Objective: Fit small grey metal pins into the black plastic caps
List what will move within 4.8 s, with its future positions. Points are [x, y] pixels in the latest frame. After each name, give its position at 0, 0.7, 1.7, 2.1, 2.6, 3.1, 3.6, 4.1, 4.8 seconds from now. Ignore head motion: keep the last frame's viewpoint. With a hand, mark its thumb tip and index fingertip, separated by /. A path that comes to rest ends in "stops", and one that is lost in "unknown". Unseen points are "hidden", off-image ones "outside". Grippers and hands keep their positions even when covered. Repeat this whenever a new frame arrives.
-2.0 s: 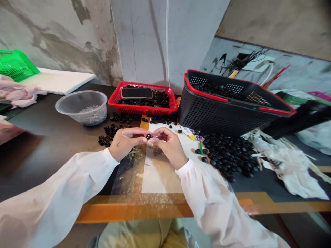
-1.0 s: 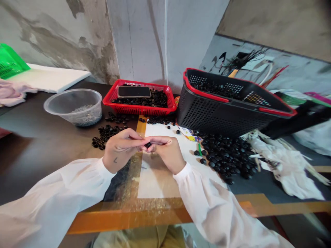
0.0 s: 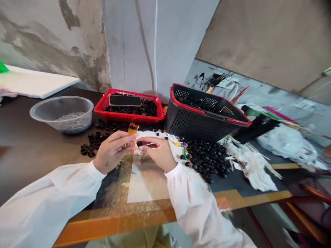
black plastic cap: [140, 144] [167, 139] hidden hidden hidden hidden hidden hidden hidden
black plastic cap: hidden hidden hidden [155, 136] [148, 140] [143, 146] [140, 147] [142, 146] [140, 150]
left hand: [134, 145]/[137, 135] [131, 142]/[136, 140] [136, 149]/[140, 148] [131, 141]/[134, 140] [136, 156]/[137, 154] [134, 147]/[134, 147] [134, 148]/[135, 147] [134, 148]/[135, 148] [135, 149]/[134, 150]
right hand: [140, 146]/[138, 140] [168, 141]/[165, 138] [166, 140]/[163, 137] [155, 137]/[153, 135] [146, 142]/[144, 138] [141, 149]/[138, 143] [140, 147]/[137, 147] [140, 149]/[140, 139] [140, 149]/[139, 148]

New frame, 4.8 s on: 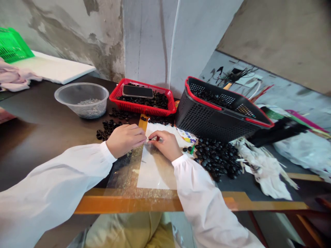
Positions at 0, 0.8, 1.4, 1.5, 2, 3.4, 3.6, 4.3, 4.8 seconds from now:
black plastic cap: [150, 141] [154, 132] [152, 134] [151, 134] [150, 135] [146, 137] stops
left hand: [146, 140]/[144, 140] [135, 124]/[130, 122] [125, 120]/[120, 121] [125, 120]/[119, 123] [125, 122]/[123, 122] [146, 144]/[146, 135] [146, 143]/[147, 135] [148, 144]/[148, 136] [149, 142]/[147, 135]
right hand: [149, 140]/[149, 139] [153, 133]/[153, 130] [151, 134]/[151, 132] [152, 134]/[151, 132] [150, 136]/[150, 133] [146, 140]/[147, 136] [146, 139]/[147, 136] [145, 139]/[150, 138] [146, 139]/[150, 137]

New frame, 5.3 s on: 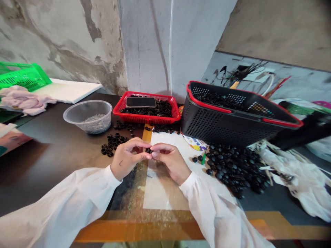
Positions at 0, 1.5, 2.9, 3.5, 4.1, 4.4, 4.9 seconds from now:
black plastic cap: [148, 150] [150, 157] hidden hidden hidden hidden hidden
black plastic ring piece: [148, 150] [150, 157] hidden hidden hidden hidden hidden
black plastic cap: hidden hidden hidden [171, 135] [151, 146] [150, 148] [150, 144]
left hand: [153, 154]/[150, 148] [154, 164]/[154, 153] [151, 154]/[152, 152] [150, 153]/[150, 153] [147, 148]/[148, 148] [146, 150]/[146, 151] [147, 143]/[148, 138]
right hand: [150, 154]/[152, 150] [148, 160]/[148, 152] [198, 142]/[193, 139] [171, 138]/[168, 132] [153, 148]/[147, 137] [152, 150]/[144, 139] [149, 148]/[153, 136]

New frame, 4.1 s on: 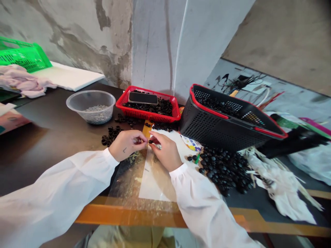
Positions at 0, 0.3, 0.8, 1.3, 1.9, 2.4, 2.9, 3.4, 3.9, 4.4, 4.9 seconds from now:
black plastic ring piece: hidden hidden hidden hidden [133, 126] [144, 139] [143, 140] [145, 142] [147, 139] [147, 141] [148, 142]
left hand: [147, 143]/[147, 143] [145, 145]/[146, 146] [147, 138]/[149, 133] [131, 135]/[131, 131] [134, 129]/[135, 126] [145, 141]/[147, 137] [145, 144]/[148, 138] [149, 147]/[144, 139] [148, 143]/[146, 136] [147, 143]/[145, 136] [142, 141]/[150, 134]
right hand: [152, 143]/[148, 132] [151, 145]/[145, 134] [149, 143]/[153, 132] [151, 141]/[156, 132] [151, 140]/[155, 132] [147, 143]/[148, 142] [147, 144]/[147, 142] [147, 144]/[154, 135] [148, 143]/[151, 140] [148, 144]/[152, 138] [147, 146]/[148, 132]

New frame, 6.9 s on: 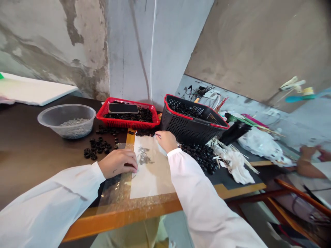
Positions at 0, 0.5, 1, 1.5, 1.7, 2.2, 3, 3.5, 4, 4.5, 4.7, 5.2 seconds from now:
black plastic cap: hidden [150, 136] [139, 141] [133, 146] [132, 147] [132, 146] [131, 146] [137, 138] [132, 143] [131, 145] stops
small grey metal pin: [135, 167] [134, 160] [134, 154] [131, 147] hidden hidden hidden hidden hidden hidden hidden hidden
left hand: [137, 171]/[137, 171] [137, 181]/[139, 177] [135, 157]/[134, 155] [132, 148]/[128, 140] [132, 149]/[128, 140] [131, 151]/[127, 140] [132, 146]/[128, 145] [118, 133]/[117, 134] [113, 149]/[108, 144] [124, 144]/[124, 140] [127, 147]/[128, 142] [128, 150]/[130, 143]
right hand: [157, 137]/[155, 135] [151, 138]/[150, 136] [140, 144]/[139, 140] [135, 147]/[129, 145] [134, 148]/[128, 146] [135, 149]/[126, 149] [133, 148]/[129, 143] [136, 140]/[136, 137] [133, 145]/[131, 142] [130, 147]/[130, 143] stops

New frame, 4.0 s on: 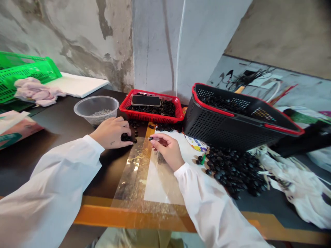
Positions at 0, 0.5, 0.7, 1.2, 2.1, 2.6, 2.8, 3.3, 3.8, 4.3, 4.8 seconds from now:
black plastic cap: [151, 138] [149, 140] [148, 140] [147, 141] [147, 140] [147, 140] [147, 140] [148, 144] [149, 144] [153, 142] [170, 139]
black plastic ring piece: hidden [140, 135] [142, 139] [144, 140] [146, 140] [146, 139] [146, 140] [148, 144] [149, 144] [153, 142] [170, 139]
left hand: [132, 142]/[129, 136] [142, 139]/[142, 135] [144, 143]/[146, 137] [145, 146]/[148, 139] [148, 143]/[144, 138] [148, 142]/[144, 137] [147, 143]/[144, 138] [148, 143]/[148, 140] [148, 147]/[149, 143] [151, 152]/[150, 137] [138, 133]/[145, 133]
right hand: [150, 141]/[150, 137] [148, 143]/[148, 139] [147, 144]/[147, 139] [147, 143]/[147, 139] [148, 141]/[150, 138] [150, 143]/[148, 137] [150, 142]/[148, 138] [148, 143]/[143, 139] [148, 143]/[145, 139] [152, 144]/[148, 141] [177, 141]/[169, 137]

